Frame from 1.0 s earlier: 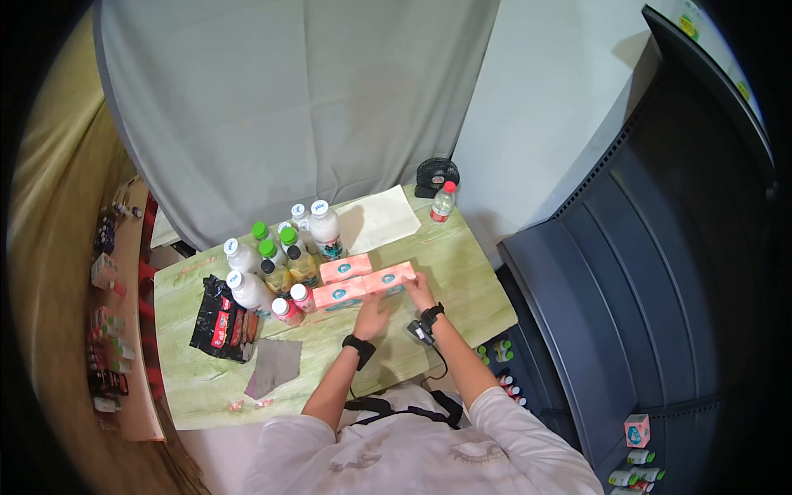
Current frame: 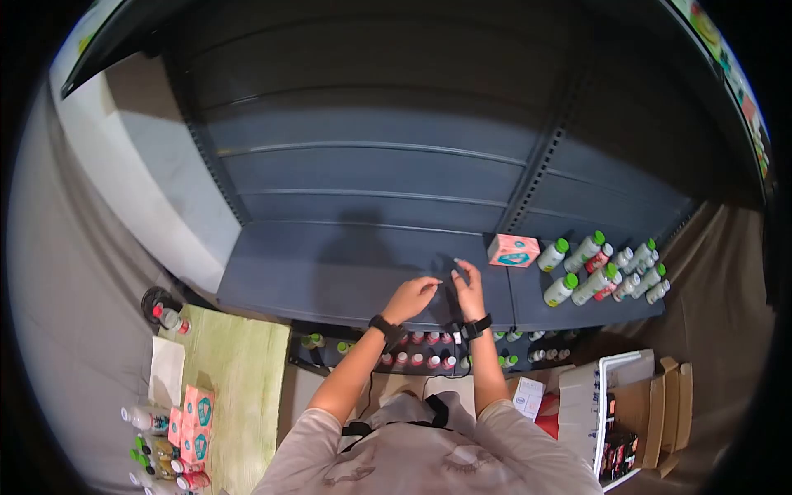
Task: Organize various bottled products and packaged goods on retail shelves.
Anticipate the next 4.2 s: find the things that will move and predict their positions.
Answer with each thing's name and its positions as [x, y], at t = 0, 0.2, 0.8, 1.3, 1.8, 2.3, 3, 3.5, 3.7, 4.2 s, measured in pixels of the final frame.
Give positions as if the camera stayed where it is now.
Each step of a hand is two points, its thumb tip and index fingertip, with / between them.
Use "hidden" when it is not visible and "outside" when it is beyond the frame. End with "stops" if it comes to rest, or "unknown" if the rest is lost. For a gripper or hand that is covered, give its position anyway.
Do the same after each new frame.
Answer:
pink tissue pack: [512, 251] [515, 251] [512, 251] [471, 246] [329, 272] [212, 384] [212, 431] stops
left hand: [434, 288]/[437, 281] [479, 274]/[481, 262] [505, 260]/[499, 245] [462, 257]/[452, 243] [321, 296]/[291, 282] [214, 409]/[198, 405] [215, 454]/[204, 448] [208, 456]/[202, 451] [196, 457]/[190, 452] [239, 397]/[242, 390]
right hand: [454, 273]/[458, 263] [500, 259]/[512, 248] [519, 255]/[532, 244] [484, 256]/[490, 241] [340, 289]/[346, 256] [218, 393]/[208, 366] [216, 433]/[209, 416] [213, 427]/[207, 411] [210, 423]/[207, 406] [295, 385]/[295, 384]

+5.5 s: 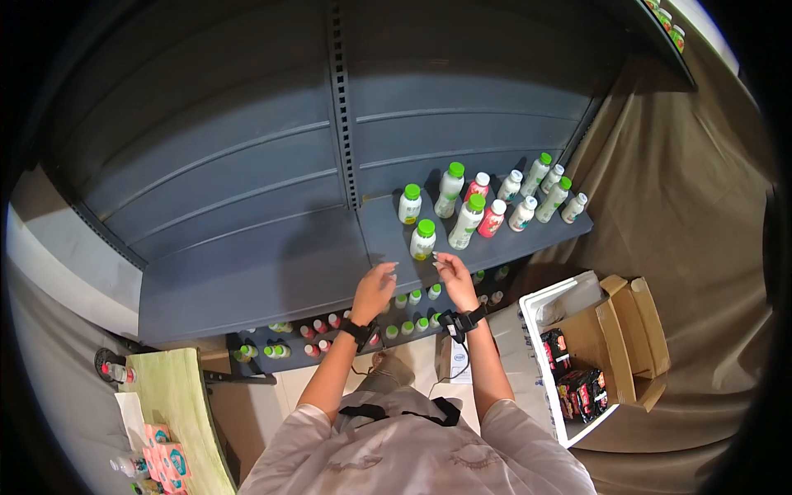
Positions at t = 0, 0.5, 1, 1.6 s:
short white bottle with green cap: [423, 240] [423, 238] [417, 250] [302, 350]
left hand: [392, 278]/[392, 265] [431, 249]/[417, 228] [421, 263]/[409, 245] [310, 366]/[289, 346]
right hand: [438, 264]/[437, 255] [428, 233]/[431, 220] [417, 248]/[424, 234] [298, 351]/[297, 331]

